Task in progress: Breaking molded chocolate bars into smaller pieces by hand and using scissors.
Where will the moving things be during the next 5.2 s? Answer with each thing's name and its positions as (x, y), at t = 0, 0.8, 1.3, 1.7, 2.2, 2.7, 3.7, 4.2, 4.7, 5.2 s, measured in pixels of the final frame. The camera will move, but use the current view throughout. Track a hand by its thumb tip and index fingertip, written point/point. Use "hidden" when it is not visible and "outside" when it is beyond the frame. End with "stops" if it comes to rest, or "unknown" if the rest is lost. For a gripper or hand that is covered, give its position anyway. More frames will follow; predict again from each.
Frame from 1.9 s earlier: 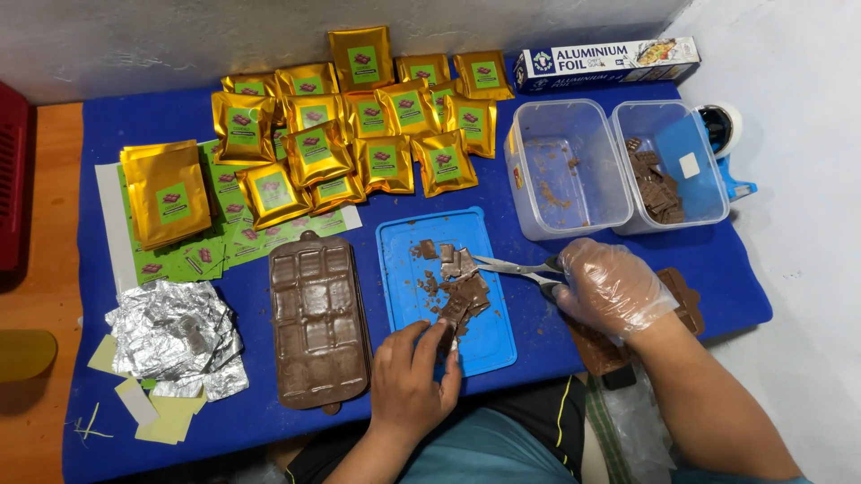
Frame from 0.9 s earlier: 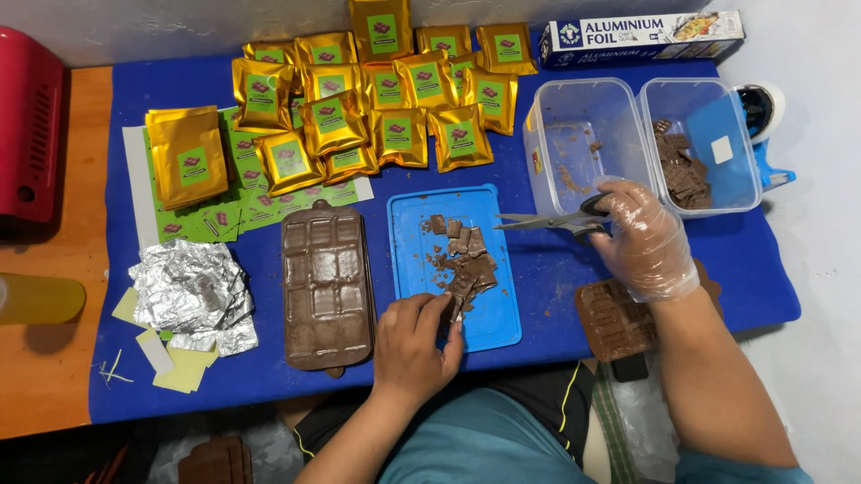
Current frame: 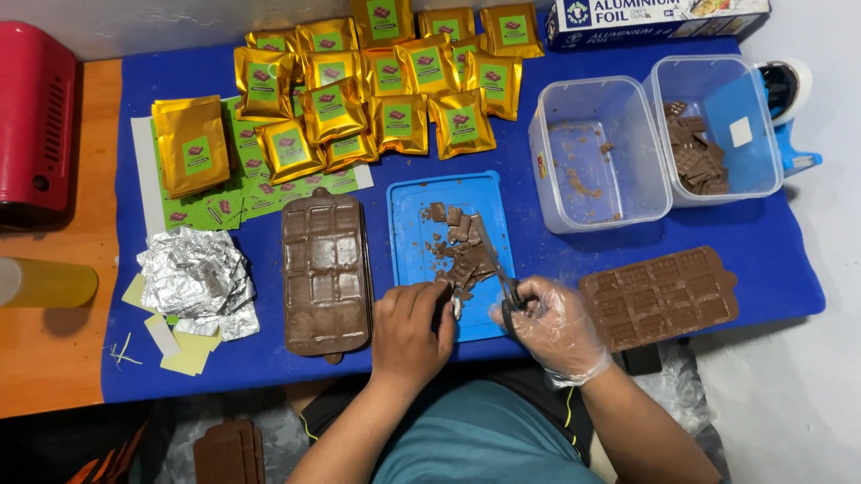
black-handled scissors: (509, 290) (510, 298) (511, 299) (505, 310) (502, 311) (503, 312) (492, 324) (484, 329) stops
left hand: (447, 304)/(444, 284) (430, 288)/(433, 259) (431, 283)/(427, 259) (433, 280)/(436, 259) (432, 281)/(433, 259) (423, 280)/(425, 264) (448, 289)/(454, 257) (452, 285)/(442, 262) stops
right hand: (492, 312)/(508, 308) (489, 329)/(516, 323) (491, 327)/(511, 320) (497, 346)/(497, 329) (491, 343)/(496, 337) (492, 345)/(496, 338) (493, 361)/(487, 361) (484, 365)/(480, 370) (481, 367)/(495, 372) (481, 367)/(501, 369)

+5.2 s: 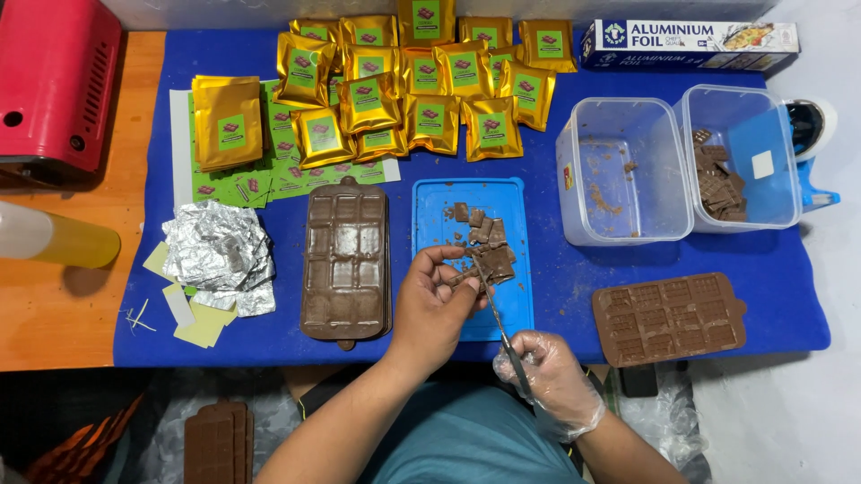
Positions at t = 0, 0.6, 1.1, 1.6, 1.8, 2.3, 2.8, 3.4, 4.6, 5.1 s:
left hand: (473, 278)/(463, 255) (469, 281)/(459, 270) (459, 284)/(462, 238) (468, 283)/(463, 251) (469, 284)/(462, 252) (467, 282)/(457, 252) (463, 284)/(450, 270) (464, 281)/(468, 266) stops

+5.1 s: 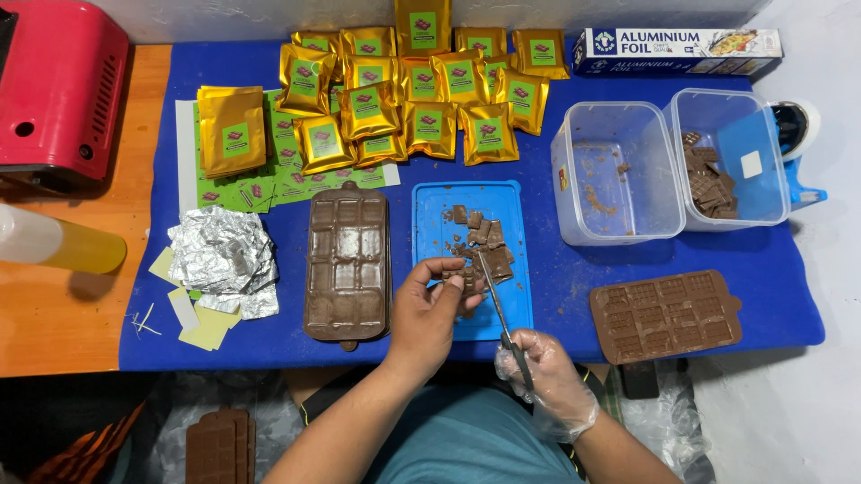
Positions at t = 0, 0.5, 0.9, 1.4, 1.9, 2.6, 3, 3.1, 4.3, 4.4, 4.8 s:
black-handled scissors: (504, 325) (500, 327) (500, 328) (511, 316) (521, 286) (521, 277) (521, 277) (521, 277) (515, 282) (517, 282) (522, 287)
small molded chocolate bar: (461, 280) (457, 271) (455, 269) (448, 265) (446, 272) (491, 289) (505, 274) (561, 238) (591, 205) stops
left hand: (460, 278)/(463, 266) (462, 276)/(460, 243) (463, 275)/(460, 245) (451, 274)/(440, 247) (447, 281)/(439, 261) (488, 302)/(475, 260) (489, 293)/(478, 263) (461, 287)/(448, 260) (468, 280)/(467, 266) (465, 281)/(466, 266) (462, 270)/(463, 270)
right hand: (496, 358)/(516, 366) (495, 360)/(513, 363) (493, 358)/(511, 364) (501, 346)/(527, 356) (531, 320)/(557, 308) (510, 296)/(510, 284) (525, 273)/(520, 267) (567, 231)/(559, 226) (537, 326)/(549, 312) (536, 326)/(551, 314) (535, 319)/(549, 312)

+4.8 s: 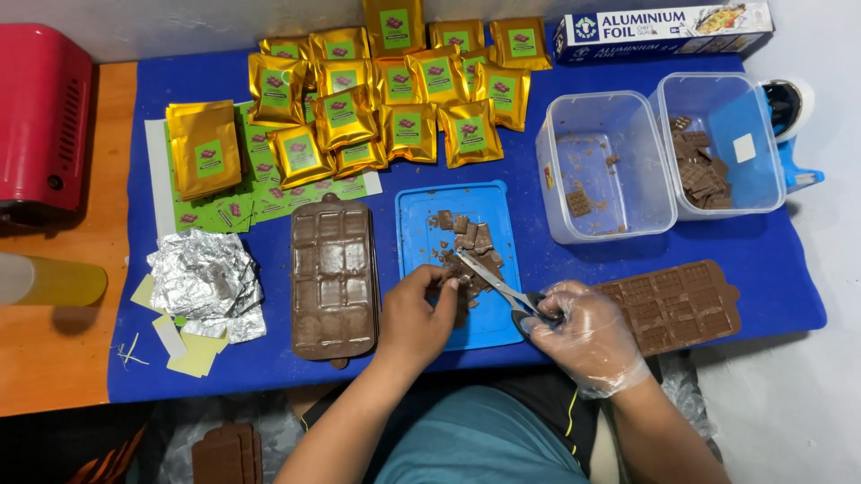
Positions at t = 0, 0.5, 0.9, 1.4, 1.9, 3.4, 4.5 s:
black-handled scissors: (511, 294) (517, 324) (498, 333) (502, 330) (496, 333) (492, 342) (494, 341)
left hand: (448, 281)/(450, 280) (458, 294)/(459, 287) (463, 295)/(469, 290) (460, 298)/(457, 297) (460, 290)/(465, 304) (456, 289)/(462, 285) (462, 293)/(462, 307)
right hand: (528, 325)/(542, 317) (519, 370)/(534, 359) (506, 383)/(510, 374) (505, 375)/(521, 370) (498, 378)/(514, 373) (487, 370)/(511, 381) (495, 378)/(515, 378)

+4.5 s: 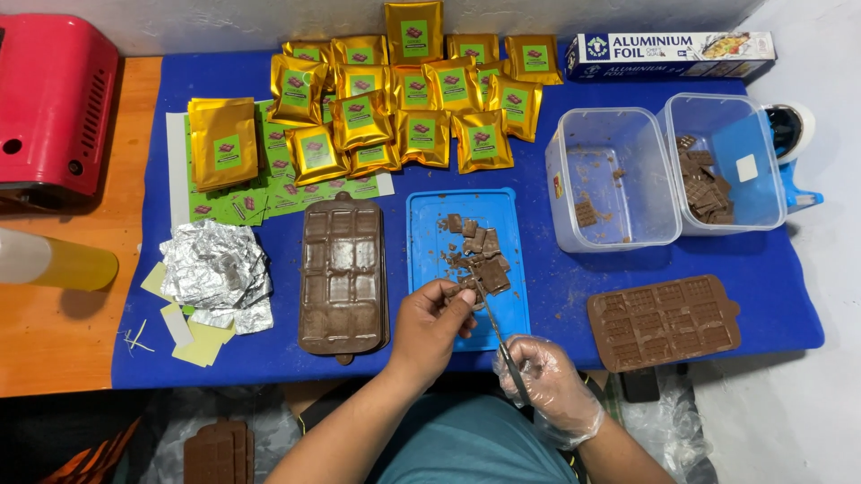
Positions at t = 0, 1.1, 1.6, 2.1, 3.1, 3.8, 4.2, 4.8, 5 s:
black-handled scissors: (500, 342) (511, 335) (504, 339) (501, 342) (501, 346) (521, 320) (521, 302) (506, 288) (506, 288)
small molded chocolate bar: (465, 292) (463, 293) (468, 294) (467, 293) (463, 294) (462, 300) (461, 314) (466, 323) (471, 332)
left hand: (471, 293)/(470, 307) (472, 299)/(463, 300) (462, 294)/(470, 293) (465, 296)/(464, 296) (471, 299)/(466, 305) (461, 304)/(461, 306) (473, 320)/(458, 309) (476, 335)/(468, 319) (477, 346)/(468, 329)
right hand: (498, 380)/(519, 380) (507, 377)/(520, 376) (501, 378)/(519, 379) (497, 378)/(520, 381) (495, 377)/(521, 383) (527, 352)/(541, 345) (542, 329)/(559, 318) (482, 336)/(474, 306) (481, 337)/(474, 326)

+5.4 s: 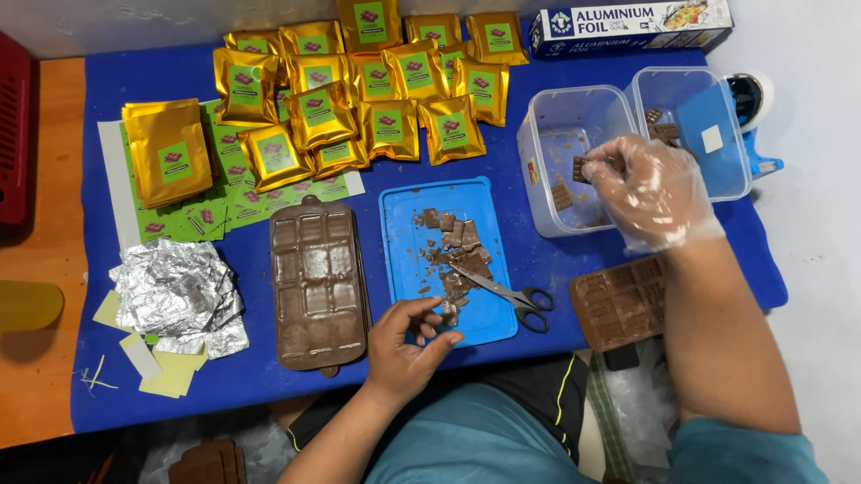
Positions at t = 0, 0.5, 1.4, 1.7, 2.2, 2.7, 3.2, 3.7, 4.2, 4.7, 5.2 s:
black-handled scissors: (507, 294) (507, 294) (507, 294) (507, 294) (507, 294) (505, 299) (510, 308) (514, 316) (500, 329) (500, 343) (495, 346)
small molded chocolate bar: (587, 169) (564, 194) stops
small molded chocolate bar: hidden hidden (459, 282) (451, 300) (436, 306) (433, 306) (413, 303) (416, 302) (431, 300) (437, 298) (440, 294)
left hand: (458, 335)/(439, 302) (432, 316)/(426, 294) (443, 322)/(436, 297) (439, 319)/(426, 287) (427, 314)/(420, 286) (426, 312)/(428, 289) (410, 311)/(416, 289) (422, 309)/(404, 281) (433, 306)/(424, 278) stops
right hand: (587, 171)/(590, 171) (563, 183)/(566, 170) (482, 287)/(477, 281) (463, 317)/(459, 317) (483, 312)/(482, 307) (538, 311)/(535, 295) (540, 320)/(549, 310) (532, 338)/(545, 332) (505, 369)/(518, 359) (503, 374)/(524, 372) (499, 375)/(516, 376)

